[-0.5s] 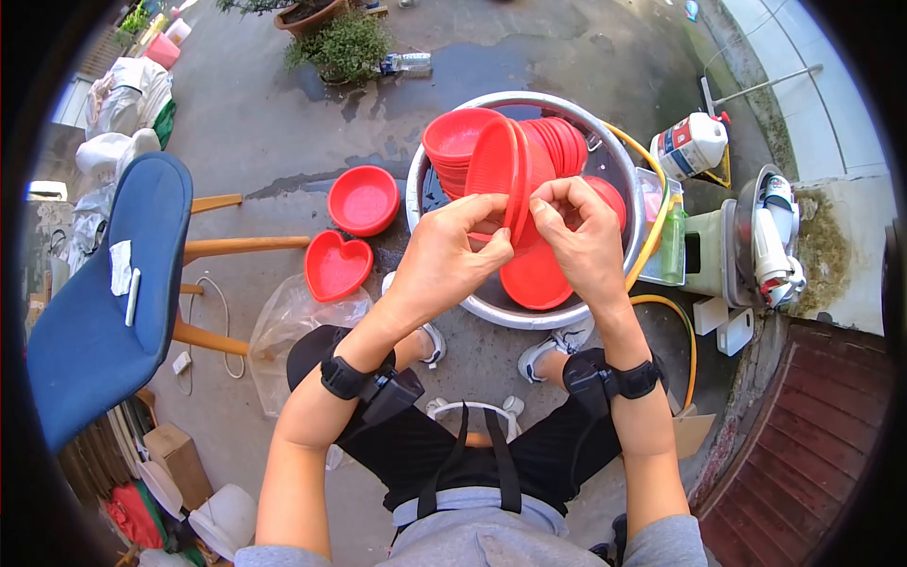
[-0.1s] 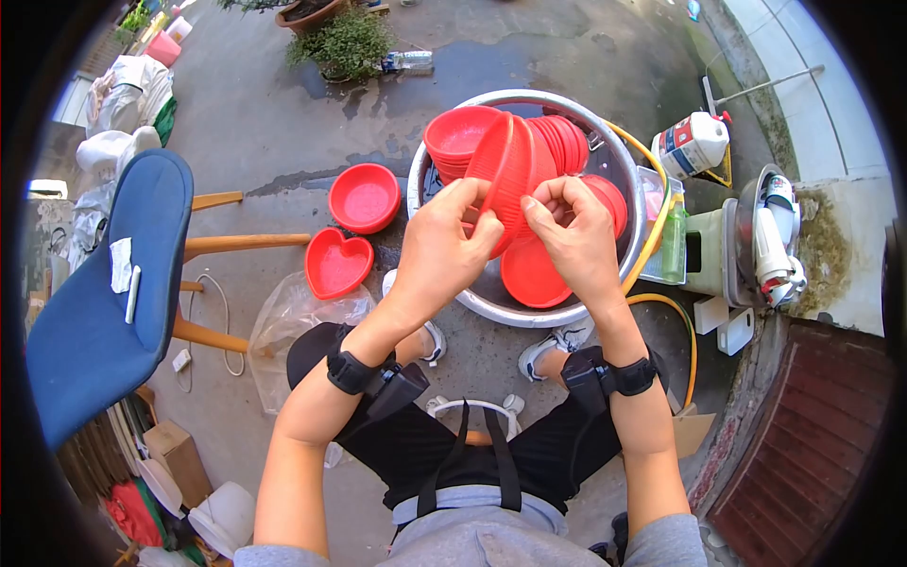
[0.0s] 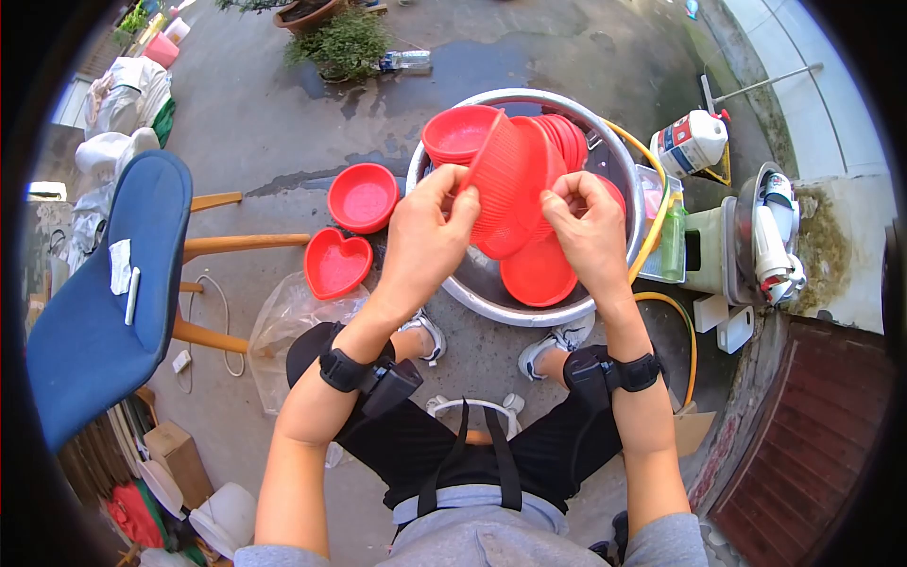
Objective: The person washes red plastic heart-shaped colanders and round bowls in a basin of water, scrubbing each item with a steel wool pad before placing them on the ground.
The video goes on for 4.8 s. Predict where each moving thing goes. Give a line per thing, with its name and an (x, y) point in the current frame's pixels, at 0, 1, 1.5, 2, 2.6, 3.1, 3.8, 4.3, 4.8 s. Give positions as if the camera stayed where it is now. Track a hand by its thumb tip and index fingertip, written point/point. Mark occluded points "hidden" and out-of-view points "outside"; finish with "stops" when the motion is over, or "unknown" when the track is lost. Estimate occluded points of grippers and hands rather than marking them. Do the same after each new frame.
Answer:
red round ribbed bowl: (495, 173) (492, 163) (494, 248) (497, 250) (496, 252) (502, 256) (500, 232) (491, 218) (372, 164)
red round shallow colander: (533, 184) (600, 190) (620, 184) (608, 187) (604, 189) (604, 188) stops
left hand: (473, 195)/(477, 188) (479, 240)/(499, 223) (491, 295)/(503, 280) (491, 289)/(503, 276) (486, 286)/(490, 284) (494, 296)/(504, 288) (472, 223)/(484, 214) (475, 215)/(482, 205) (376, 186)/(362, 170)
right hand: (544, 197)/(552, 201) (647, 208)/(657, 207) (666, 211)/(679, 218) (657, 211)/(671, 219) (653, 212)/(667, 218) (655, 211)/(667, 216) (655, 203)/(665, 208) stops

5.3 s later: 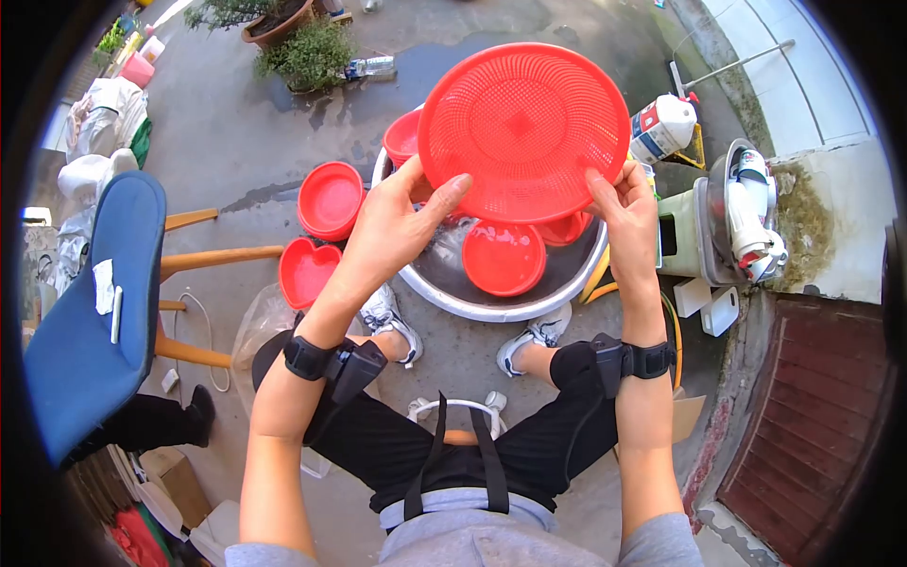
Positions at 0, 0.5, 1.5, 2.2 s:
red round shallow colander: (524, 130) (588, 112) (603, 121) (563, 129)
steel wool pad: (420, 225) (420, 225) (445, 222) (567, 173)
left hand: (463, 182)/(457, 163) (442, 167)/(443, 152) (437, 224)/(434, 222) (549, 188)/(555, 143)
right hand: (589, 171)/(602, 177) (597, 171)/(605, 153) (610, 175)/(611, 160) (598, 163)/(581, 157)

